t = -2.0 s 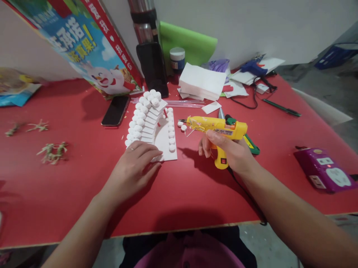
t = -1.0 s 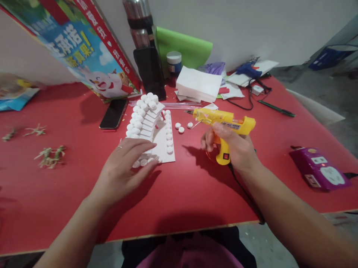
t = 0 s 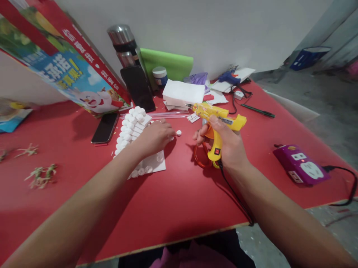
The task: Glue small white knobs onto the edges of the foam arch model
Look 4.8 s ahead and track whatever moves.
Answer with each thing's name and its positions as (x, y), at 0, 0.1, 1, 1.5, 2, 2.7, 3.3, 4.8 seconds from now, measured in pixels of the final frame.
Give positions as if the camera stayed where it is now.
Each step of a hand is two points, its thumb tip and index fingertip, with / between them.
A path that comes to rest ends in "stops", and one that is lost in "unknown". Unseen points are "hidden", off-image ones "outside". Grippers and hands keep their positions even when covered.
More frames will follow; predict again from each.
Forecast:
yellow hot glue gun: (219, 121) (219, 121) (188, 150) (187, 151) (187, 151) (191, 144) (198, 138) (199, 138)
small white knob: (172, 138) (170, 136) (149, 149) (150, 149) (150, 148) (150, 151) hidden (154, 169)
left hand: (173, 136)/(175, 140) (172, 136)/(174, 137) (149, 151)/(149, 145) (150, 151)/(150, 146) (150, 151)/(149, 145) (152, 154)/(150, 148) (157, 166)/(161, 165) (156, 171)/(161, 169)
right hand: (209, 114)/(205, 134) (209, 115)/(204, 133) (172, 155)/(183, 171) (170, 159)/(184, 171) (170, 158)/(185, 171) (179, 148)/(189, 169) (185, 140)/(194, 161) (186, 140)/(195, 162)

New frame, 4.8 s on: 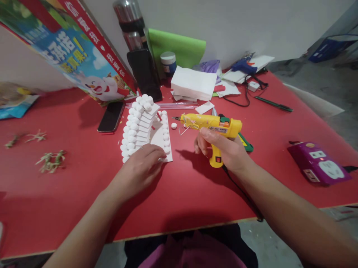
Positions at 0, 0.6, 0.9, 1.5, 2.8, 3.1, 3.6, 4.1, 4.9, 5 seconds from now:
yellow hot glue gun: (214, 127) (216, 126) (215, 126) (240, 107) (210, 126) (207, 132) (203, 137) stops
small white knob: (185, 125) (185, 125) (185, 125) (185, 125) (155, 127) (154, 131) (159, 133) (161, 135) stops
left hand: (163, 161)/(168, 160) (159, 165)/(163, 160) (162, 165)/(166, 160) (163, 126)/(169, 126) (159, 131)/(154, 123) (157, 133)/(155, 128) (161, 135)/(160, 132) (162, 136)/(161, 133) (163, 136)/(163, 134) (163, 136)/(164, 135)
right hand: (200, 128)/(207, 153) (202, 127)/(208, 151) (202, 127)/(208, 151) (233, 98)/(224, 125) (198, 127)/(195, 144) (192, 133)/(196, 154) (187, 141)/(199, 160) (185, 143)/(200, 161) (187, 140)/(187, 156) (188, 140)/(186, 154)

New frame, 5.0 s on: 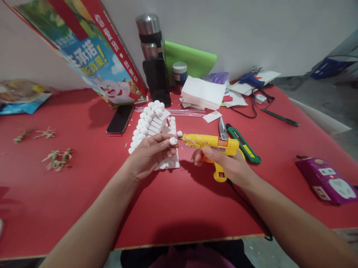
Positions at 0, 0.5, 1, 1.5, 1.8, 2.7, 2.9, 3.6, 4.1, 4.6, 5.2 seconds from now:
yellow hot glue gun: (216, 146) (215, 148) (215, 148) (215, 148) (215, 148) (230, 132) (237, 132) stops
small white knob: (173, 141) (174, 143) (174, 142) (171, 140) (170, 138) hidden hidden (177, 164) stops
left hand: (175, 142)/(175, 140) (174, 142)/(174, 143) (173, 142)/(174, 142) (171, 143)/(171, 139) (172, 141)/(170, 138) (182, 160)/(185, 161) (181, 161)/(184, 163) (176, 163)/(182, 169) (175, 166)/(176, 161) (177, 165)/(180, 165) (175, 166)/(177, 162)
right hand: (202, 148)/(198, 161) (201, 151)/(204, 168) (200, 150)/(206, 169) (200, 150)/(206, 169) (201, 151)/(205, 169) (218, 130)/(216, 154) (222, 130)/(219, 154) (222, 131)/(220, 154) (225, 129)/(221, 150) stops

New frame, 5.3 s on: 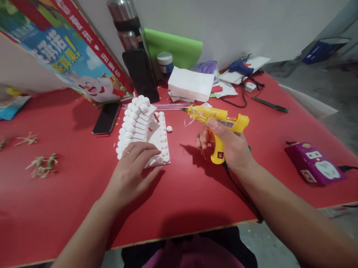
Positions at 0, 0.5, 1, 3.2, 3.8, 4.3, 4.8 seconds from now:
yellow hot glue gun: (219, 120) (209, 127) (226, 115) (268, 126) stops
left hand: (160, 164)/(162, 156) (143, 164)/(155, 159) (139, 159)/(150, 158) unknown
right hand: (208, 118)/(207, 141) (198, 125)/(193, 139) (213, 112)/(206, 125) (170, 158)/(164, 157) (169, 152)/(163, 152) (168, 152)/(162, 153) (167, 154)/(161, 150)

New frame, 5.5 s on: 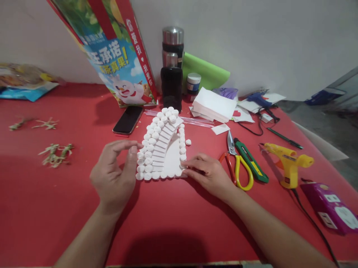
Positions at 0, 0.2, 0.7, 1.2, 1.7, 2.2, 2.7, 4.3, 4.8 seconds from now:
white foam arch model: (162, 145) (162, 145) (162, 145) (162, 145) (162, 145) (162, 145) (163, 143) (168, 175) (166, 174)
left hand: (134, 149)/(136, 144) (139, 168)/(144, 163) (146, 183)/(151, 179) (149, 186)/(157, 178) (169, 190)/(176, 170) (169, 186)/(175, 161) (172, 140)/(146, 109) (164, 164)/(180, 144) (158, 207)/(127, 171)
right hand: (185, 170)/(181, 165) (191, 167)/(184, 163) (188, 171)/(181, 167) (183, 190)/(176, 159) (182, 209)/(171, 167) (182, 200)/(175, 159) (200, 163)/(197, 137) (206, 154)/(197, 138) (200, 150)/(192, 137)

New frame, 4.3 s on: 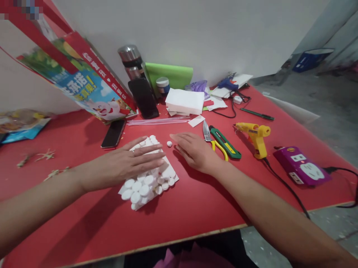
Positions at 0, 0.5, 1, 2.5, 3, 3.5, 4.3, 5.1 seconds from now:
yellow hot glue gun: (255, 132) (255, 132) (255, 132) (255, 132) (255, 132) (255, 132) (253, 133) (199, 159)
white foam arch model: (148, 174) (145, 173) (144, 172) hidden (143, 153) stops
small white knob: (169, 144) (169, 144) (169, 144) (188, 141) (186, 138) (175, 177) (169, 188) (163, 170)
left hand: (143, 165)/(154, 145) (143, 202)/(107, 178) (147, 186)/(111, 175) unknown
right hand: (178, 148)/(167, 137) (175, 147)/(167, 136) (178, 145)/(169, 134) (188, 142)/(186, 142) (186, 140)/(183, 130) (179, 180)/(169, 164) (242, 142)/(252, 148) (185, 168)/(187, 176)

